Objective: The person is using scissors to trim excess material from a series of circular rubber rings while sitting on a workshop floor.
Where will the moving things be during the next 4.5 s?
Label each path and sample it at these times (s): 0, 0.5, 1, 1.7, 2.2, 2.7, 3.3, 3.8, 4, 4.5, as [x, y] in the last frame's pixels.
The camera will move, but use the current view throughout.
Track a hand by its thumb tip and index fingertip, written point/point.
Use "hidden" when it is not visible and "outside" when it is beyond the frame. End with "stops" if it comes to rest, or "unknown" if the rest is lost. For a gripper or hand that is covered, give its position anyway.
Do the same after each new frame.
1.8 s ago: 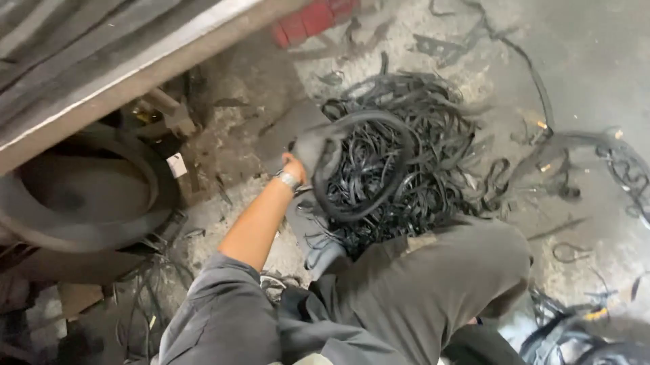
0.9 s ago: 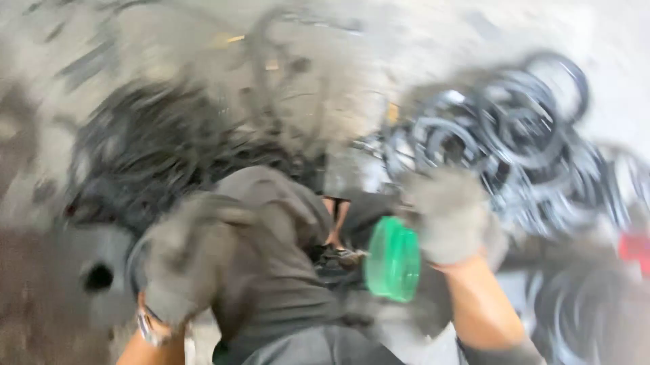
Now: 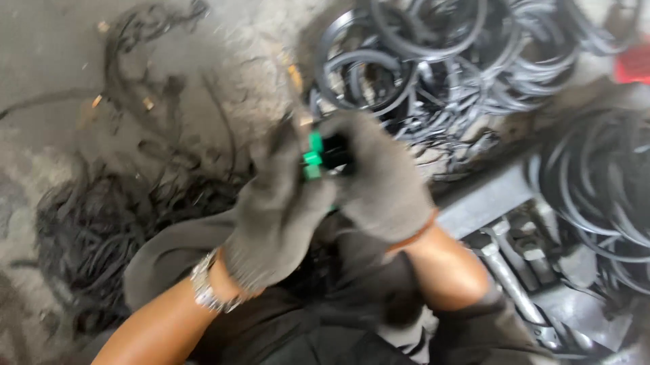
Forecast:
green-handled scissors: [308, 137] [449, 55] [384, 84] [404, 49] outside [265, 45] [261, 199] [298, 166] [330, 148] [535, 92]
wide grooved black rubber ring: [427, 10] [427, 10] [427, 10] [423, 13] outside [231, 67] [225, 187] [277, 146] [313, 150] [404, 102]
left hand: [313, 181]/[299, 131] [229, 131]/[241, 132] [257, 200]/[252, 201] [252, 212]/[254, 218] [174, 198]/[180, 196] [51, 230]/[107, 215] [151, 191]/[188, 156] [265, 285]/[245, 250] [265, 270]/[245, 255] outside
right hand: [310, 168]/[326, 132] [437, 74]/[433, 70] [379, 95]/[391, 91] [403, 69]/[418, 59] [403, 21]/[406, 15] [269, 108]/[273, 70] [266, 235]/[272, 207] [270, 199]/[283, 167] [295, 178]/[310, 147] [524, 109]/[481, 119]

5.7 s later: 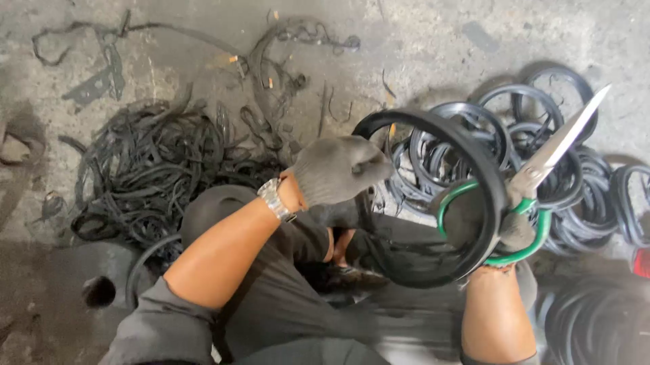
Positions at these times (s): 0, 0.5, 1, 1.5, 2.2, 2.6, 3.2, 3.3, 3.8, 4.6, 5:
green-handled scissors: [524, 185] [504, 152] [431, 180] [551, 145] outside [580, 144] [514, 137] [545, 135] [578, 135] [464, 171] [599, 146]
wide grooved black rubber ring: [429, 198] [409, 182] [376, 187] [425, 162] [560, 134] [428, 164] [427, 190] [433, 188] [448, 171] [362, 177] [455, 151]
left hand: [393, 171]/[383, 166] [429, 276]/[442, 262] [399, 187]/[381, 192] [351, 116]/[355, 131] [211, 82]/[215, 96] [418, 201]/[420, 165] [188, 59]/[208, 65] [136, 54]/[163, 60] [397, 154]/[405, 140] [397, 176]/[397, 157] [285, 90]/[295, 93]
right hand: [479, 183]/[462, 174] [468, 171]/[460, 173] [399, 206]/[419, 184] [490, 173]/[505, 152] outside/[643, 192] [532, 175]/[524, 154] [501, 153]/[478, 151] [526, 156]/[497, 153] [557, 172]/[526, 174] [438, 194]/[427, 181] [615, 180]/[547, 187]

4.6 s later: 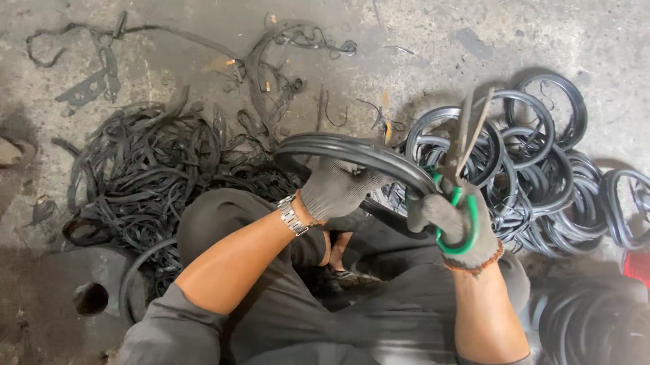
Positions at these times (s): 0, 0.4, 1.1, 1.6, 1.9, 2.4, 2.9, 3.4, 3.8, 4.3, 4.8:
green-handled scissors: [455, 176] [578, 155] [608, 176] [615, 192] [533, 189] [499, 163] [594, 201] [469, 228] [421, 187] [451, 203] [470, 220]
wide grooved black rubber ring: [357, 180] [447, 157] [461, 163] [471, 164] [420, 163] [426, 189] [450, 172] [388, 181] [371, 184] [385, 188] [401, 202]
left hand: [392, 180]/[392, 162] [285, 95]/[293, 98] [339, 132]/[318, 96] [369, 154]/[335, 159] [354, 144]/[336, 165] [201, 61]/[179, 60] [334, 125]/[317, 101] [332, 111]/[318, 123] [358, 160]/[383, 131] [272, 70]/[257, 99] [359, 164]/[349, 168]
right hand: [430, 198]/[419, 186] [593, 185]/[532, 192] [623, 212]/[559, 185] [583, 209]/[504, 165] [511, 208]/[463, 180] [485, 182]/[465, 185] [526, 193]/[477, 162] [443, 224]/[411, 195] [401, 206]/[391, 205] [425, 224]/[419, 208] [450, 240]/[451, 207]

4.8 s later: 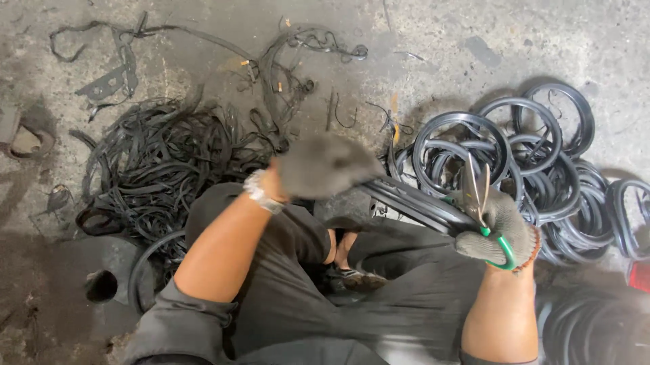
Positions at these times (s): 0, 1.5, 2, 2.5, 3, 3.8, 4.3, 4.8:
green-handled scissors: [480, 221] [504, 190] [525, 187] [602, 180] [448, 188] [357, 220] [354, 218] [359, 219]
wide grooved black rubber ring: [411, 201] [412, 201] [431, 216] [401, 174] [315, 138] [278, 156] [290, 155] [304, 156]
left hand: [371, 161]/[361, 165] [221, 65]/[215, 65] [397, 200]/[402, 211] [363, 143]/[372, 178] [303, 108]/[340, 116] [238, 128]/[284, 109] [267, 126]/[306, 120] [283, 128]/[313, 125]
right hand: [459, 241]/[461, 208] [483, 219]/[475, 193] [506, 200]/[500, 181] [613, 170]/[588, 164] [411, 212]/[437, 199] [356, 242]/[370, 219] [351, 239]/[370, 215] [354, 240]/[375, 217]

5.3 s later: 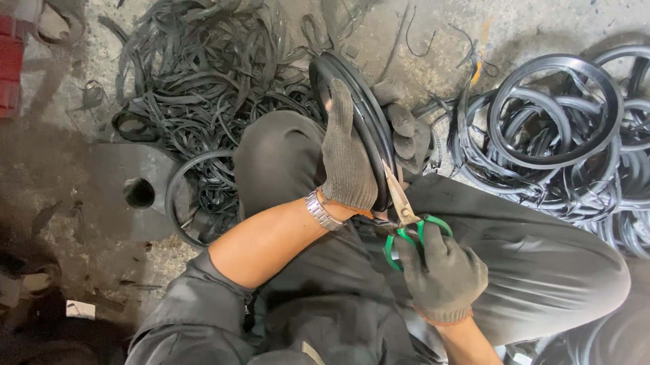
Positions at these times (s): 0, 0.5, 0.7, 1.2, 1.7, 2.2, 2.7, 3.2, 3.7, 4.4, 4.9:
green-handled scissors: [406, 215] [409, 221] [409, 213] [408, 212] [434, 187] [477, 199] [456, 237] [458, 234] [471, 235] [460, 233] [462, 240]
wide grooved black rubber ring: [353, 134] [354, 131] [356, 133] [355, 133] [371, 134] [415, 153] [404, 127] [401, 134] stops
left hand: [338, 101]/[367, 99] [345, 112]/[363, 107] [348, 117]/[358, 105] [355, 126]/[364, 107] [375, 124]/[404, 113] [414, 145]/[429, 134] [419, 159]/[434, 132] [411, 150]/[423, 125] [417, 156]/[429, 130] [414, 151]/[424, 123] [420, 163]/[431, 144]
right hand: [399, 237]/[424, 227] [400, 246]/[426, 227] [398, 238]/[429, 217] [399, 234]/[431, 218] [413, 218]/[438, 192] [449, 219]/[473, 205] [438, 257]/[475, 246] [441, 259]/[483, 241] [457, 259]/[488, 243] [440, 258]/[484, 243] [446, 262]/[486, 242]

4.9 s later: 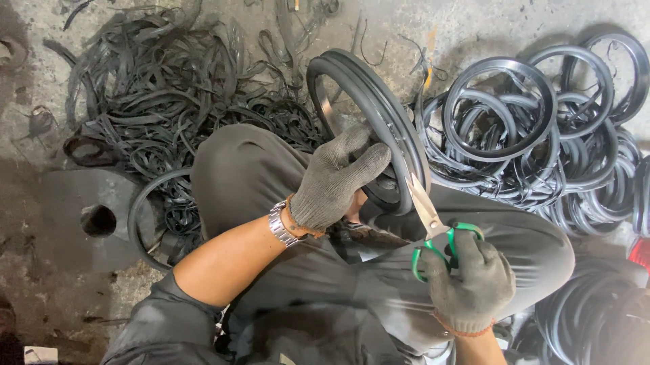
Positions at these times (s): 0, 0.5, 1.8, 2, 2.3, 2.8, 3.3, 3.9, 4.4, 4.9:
green-handled scissors: [435, 227] [434, 222] [461, 198] [451, 212] [443, 215] [440, 212] [464, 213] [443, 218] [468, 213] [443, 216]
wide grooved black rubber ring: [368, 132] [367, 131] [381, 137] [386, 147] [388, 154] [384, 146] [382, 140] stops
left hand: [385, 156]/[395, 137] [384, 153]/[395, 134] [405, 175]/[418, 158] [399, 164]/[413, 146] [405, 172]/[413, 155] [403, 176]/[410, 156] [407, 179]/[416, 159] [397, 171]/[407, 155] [401, 174]/[409, 157] [402, 175]/[410, 136]
right hand: [422, 250]/[457, 227] [420, 248]/[457, 228] [449, 226]/[473, 212] [440, 240]/[472, 217] [427, 243]/[467, 222] [421, 246]/[468, 221] [453, 239]/[474, 220] [424, 244]/[469, 226] [449, 238]/[482, 224] [431, 245]/[467, 217]

